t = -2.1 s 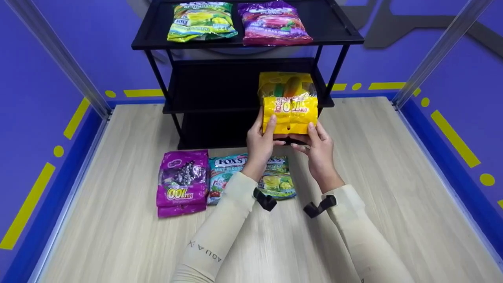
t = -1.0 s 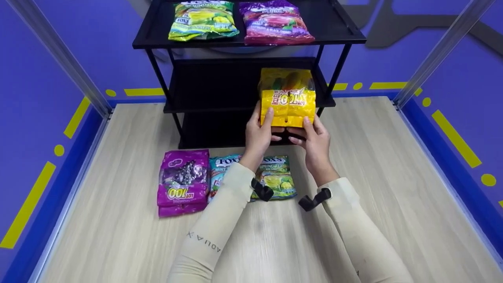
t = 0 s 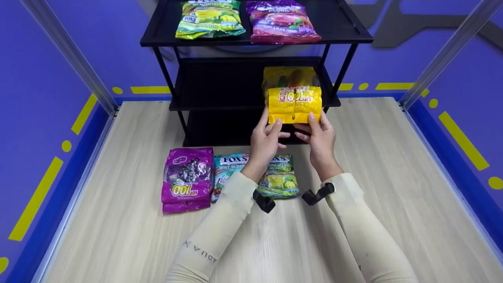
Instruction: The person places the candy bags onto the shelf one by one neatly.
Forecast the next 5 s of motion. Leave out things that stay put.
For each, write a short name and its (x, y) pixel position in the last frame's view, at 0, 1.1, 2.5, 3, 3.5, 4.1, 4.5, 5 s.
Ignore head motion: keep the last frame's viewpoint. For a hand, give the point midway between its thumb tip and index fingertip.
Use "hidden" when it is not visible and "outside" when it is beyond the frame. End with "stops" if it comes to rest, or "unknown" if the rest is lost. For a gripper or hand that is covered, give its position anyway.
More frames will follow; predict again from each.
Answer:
left hand: (276, 114) (279, 112) (279, 109) (279, 108) (279, 108) (276, 111) (270, 117) (263, 128)
right hand: (315, 112) (320, 115) (317, 111) (317, 110) (317, 111) (318, 113) (322, 118) (313, 132)

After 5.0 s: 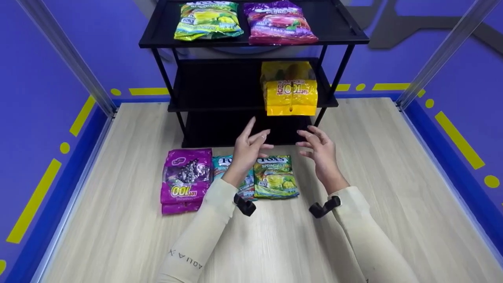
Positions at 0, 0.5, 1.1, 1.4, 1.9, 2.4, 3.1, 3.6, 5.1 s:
left hand: (261, 128) (254, 142) (250, 153) (244, 155) (229, 159) (205, 163) (174, 167) (169, 173) (171, 174)
right hand: (311, 132) (293, 149) (279, 161) (278, 163) stops

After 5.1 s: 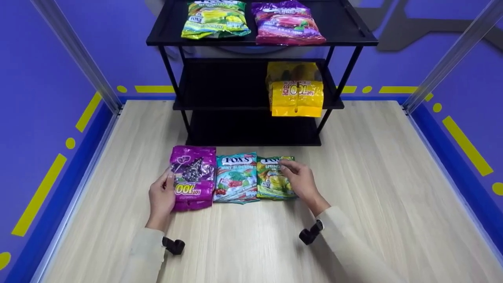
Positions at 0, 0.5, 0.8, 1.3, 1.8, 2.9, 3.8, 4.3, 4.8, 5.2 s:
purple Lot 100 candy bag: (192, 178) (189, 175) (189, 174) (195, 170) (204, 166) (229, 158) (237, 154) (238, 151) stops
left hand: (175, 172) (172, 170) (171, 169) (176, 166) (184, 164) (207, 156) (217, 152) (215, 156) (225, 165) (225, 165)
right hand: (282, 167) (277, 168) (275, 169) (272, 170) (266, 168) (259, 159) (262, 153) (265, 151) stops

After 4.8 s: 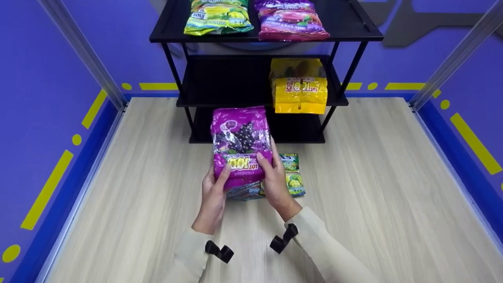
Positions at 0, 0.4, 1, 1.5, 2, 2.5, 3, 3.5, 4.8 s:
purple Lot 100 candy bag: (241, 147) (240, 145) (241, 144) (240, 140) (238, 135) (238, 131) (239, 127) (239, 122) (240, 115)
left hand: (227, 162) (228, 162) (227, 160) (226, 156) (226, 152) (225, 148) (225, 142) (227, 136) (230, 137)
right hand: (268, 146) (268, 146) (266, 150) (262, 158) (261, 154) (261, 150) (261, 145) (262, 138) (262, 131)

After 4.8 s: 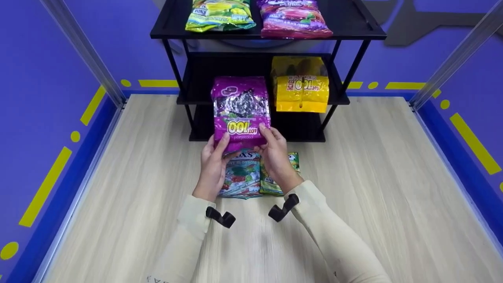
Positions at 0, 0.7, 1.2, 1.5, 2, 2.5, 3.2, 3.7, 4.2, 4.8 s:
purple Lot 100 candy bag: (240, 113) (241, 111) (241, 106) (241, 105) (241, 102) (241, 98) (241, 93) (239, 90) (239, 87) (238, 85)
left hand: (230, 135) (234, 141) (234, 133) (236, 132) (236, 128) (235, 125) (235, 119) (233, 114) (231, 111) (230, 111)
right hand: (263, 129) (264, 124) (266, 125) (265, 133) (268, 129) (266, 125) (271, 131) (289, 150) (288, 169) (287, 176)

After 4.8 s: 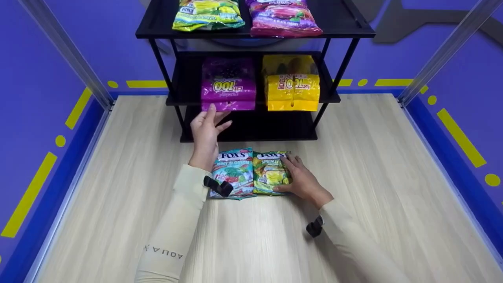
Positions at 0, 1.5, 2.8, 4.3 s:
green Fox's candy bag: (273, 172) (273, 171) (274, 169) (276, 156)
left hand: (221, 111) (219, 111) (225, 118) (271, 160)
right hand: (281, 175) (280, 170) (282, 167) (285, 155)

